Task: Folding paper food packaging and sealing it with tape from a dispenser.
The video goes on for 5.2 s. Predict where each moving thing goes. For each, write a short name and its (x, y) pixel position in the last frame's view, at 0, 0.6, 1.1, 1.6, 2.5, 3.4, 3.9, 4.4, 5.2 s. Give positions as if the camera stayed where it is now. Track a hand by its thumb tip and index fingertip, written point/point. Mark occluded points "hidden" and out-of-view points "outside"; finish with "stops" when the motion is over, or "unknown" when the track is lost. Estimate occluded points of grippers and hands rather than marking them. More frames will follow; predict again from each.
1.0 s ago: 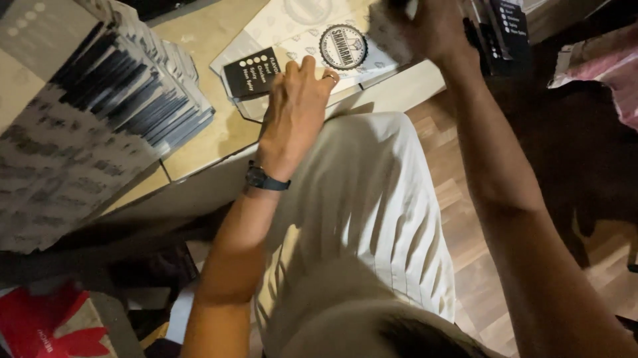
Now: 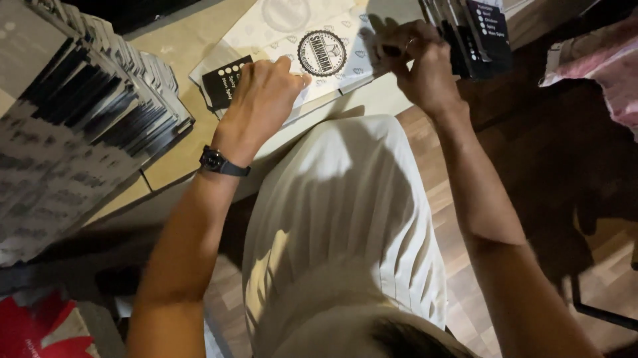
folded printed shawarma wrapper: (301, 62) (307, 59) (383, 35) outside hidden hidden hidden hidden hidden
small round white jar with dark center: (391, 48) (399, 20) (396, 18) stops
flat pale shawarma wrapper sheet: (284, 22) (284, 22) (284, 22) (291, 49) stops
left hand: (282, 76)/(295, 83) (281, 75)/(289, 71) (339, 95)/(348, 64) (309, 106)/(300, 86) (278, 93)/(288, 84) (290, 91)/(289, 87) (281, 95)/(289, 83) (297, 91)/(291, 88) (295, 97)/(290, 88)
right hand: (393, 53)/(386, 39) (412, 34)/(407, 9) (360, 89)/(358, 84) outside (340, 86)/(336, 78) (333, 79)/(332, 69) (333, 72)/(333, 69) (332, 78)/(332, 69) (356, 60)/(336, 68)

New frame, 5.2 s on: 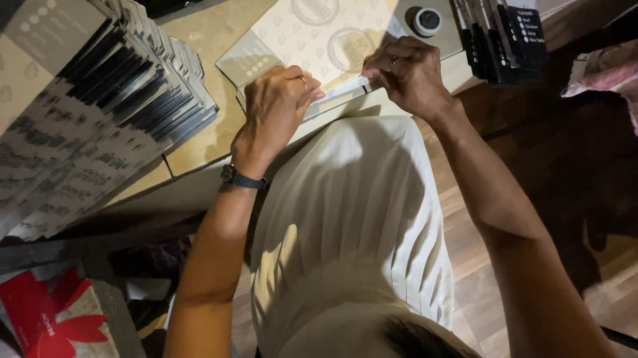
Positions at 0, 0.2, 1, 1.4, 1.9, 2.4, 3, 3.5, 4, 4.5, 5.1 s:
left hand: (320, 97)/(316, 88) (320, 97)/(317, 90) (320, 97)/(317, 88) (317, 93)/(313, 92) (316, 94)/(310, 97) (324, 96)/(315, 93) (314, 86)/(314, 93) (307, 100)/(304, 97) (298, 114)/(288, 103) stops
right hand: (384, 64)/(363, 70) (376, 64)/(363, 70) (365, 67)/(363, 72) (363, 70)/(362, 72) (358, 78)/(364, 76) (358, 67)/(364, 70) (342, 82)/(348, 76) (333, 82)/(336, 83) (341, 79)/(338, 86) (335, 83)/(337, 85) (335, 84)/(337, 85)

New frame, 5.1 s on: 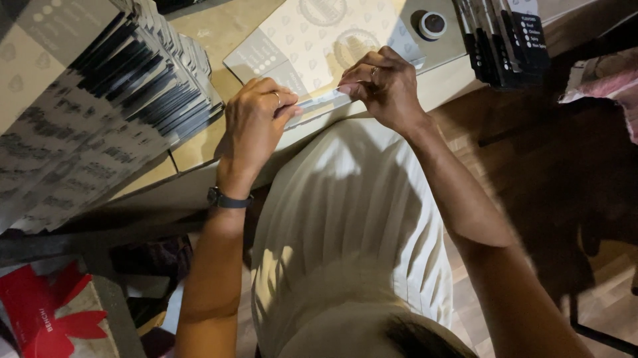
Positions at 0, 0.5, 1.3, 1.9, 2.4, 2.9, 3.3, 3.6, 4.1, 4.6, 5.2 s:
left hand: (300, 112)/(296, 99) (297, 111)/(296, 98) (295, 114)/(297, 101) (287, 106)/(288, 108) (300, 108)/(295, 99) (293, 101)/(293, 106) (282, 111)/(271, 114) (278, 106)/(267, 113) (273, 104)/(259, 101) (295, 125)/(294, 99) (327, 135)/(324, 87)
right hand: (340, 84)/(342, 84) (339, 83)/(342, 86) (338, 86)/(341, 89) (334, 89)/(338, 91) (344, 82)/(341, 91) (324, 90)/(320, 98) (323, 86)/(320, 97) (321, 88)/(320, 93) (317, 93)/(320, 85) (338, 87)/(343, 82) (351, 83)/(357, 76)

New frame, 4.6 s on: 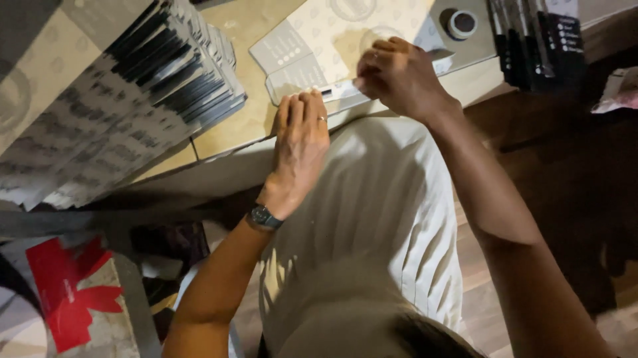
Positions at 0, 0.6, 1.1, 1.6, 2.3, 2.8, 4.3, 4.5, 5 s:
small round white jar with dark center: (462, 24) (462, 24) (462, 24) (462, 24) (467, 15) (452, 63) (381, 77) (401, 70) (318, 88)
left hand: (312, 117)/(314, 90) (344, 129)/(344, 80) (344, 137)/(354, 78) (340, 135)/(352, 77) (322, 117)/(352, 76) (316, 115)/(348, 74) (338, 131)/(324, 76) (341, 135)/(322, 70) (351, 118)/(316, 72)
right hand: (359, 81)/(364, 76) (372, 77)/(379, 70) (397, 68)/(404, 63) (402, 66)/(410, 57) (461, 16)/(476, 3) (438, 59)/(432, 53) (381, 68)/(383, 59) (387, 73)/(388, 56) (337, 101)/(345, 76)

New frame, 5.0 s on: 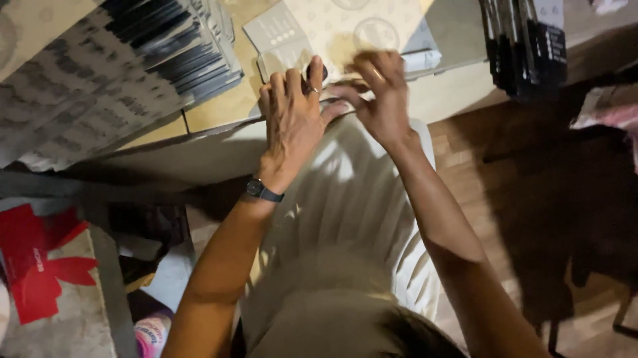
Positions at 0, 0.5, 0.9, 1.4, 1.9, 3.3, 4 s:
small round white jar with dark center: (316, 74) (287, 79) (264, 83) (235, 89) (239, 95) stops
flat pale shawarma wrapper sheet: (349, 32) (337, 40) (339, 38) (338, 43) (338, 46) (336, 35) (341, 35)
left hand: (346, 107)/(316, 57) (295, 81)/(285, 68) (317, 83)/(313, 57) (254, 95)/(245, 78) (300, 99)/(302, 87) (342, 104)/(324, 78) (338, 104)/(325, 74)
right hand: (334, 88)/(343, 64) (350, 86)/(348, 73) (350, 86)/(346, 75) (351, 83)/(349, 73) (349, 74)/(347, 74) (339, 63)/(348, 63) outside/(432, 24)

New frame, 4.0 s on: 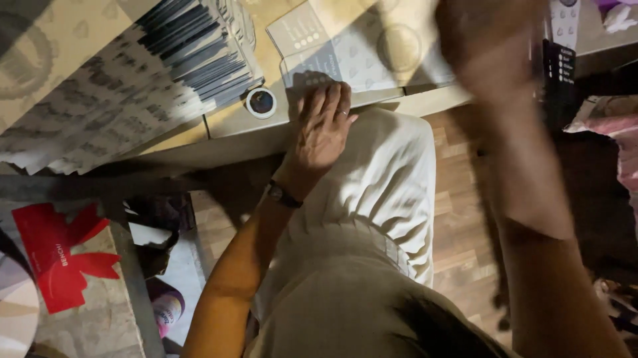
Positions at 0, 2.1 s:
left hand: (355, 114)/(345, 86) (361, 103)/(344, 70)
right hand: (459, 12)/(454, 43) outside

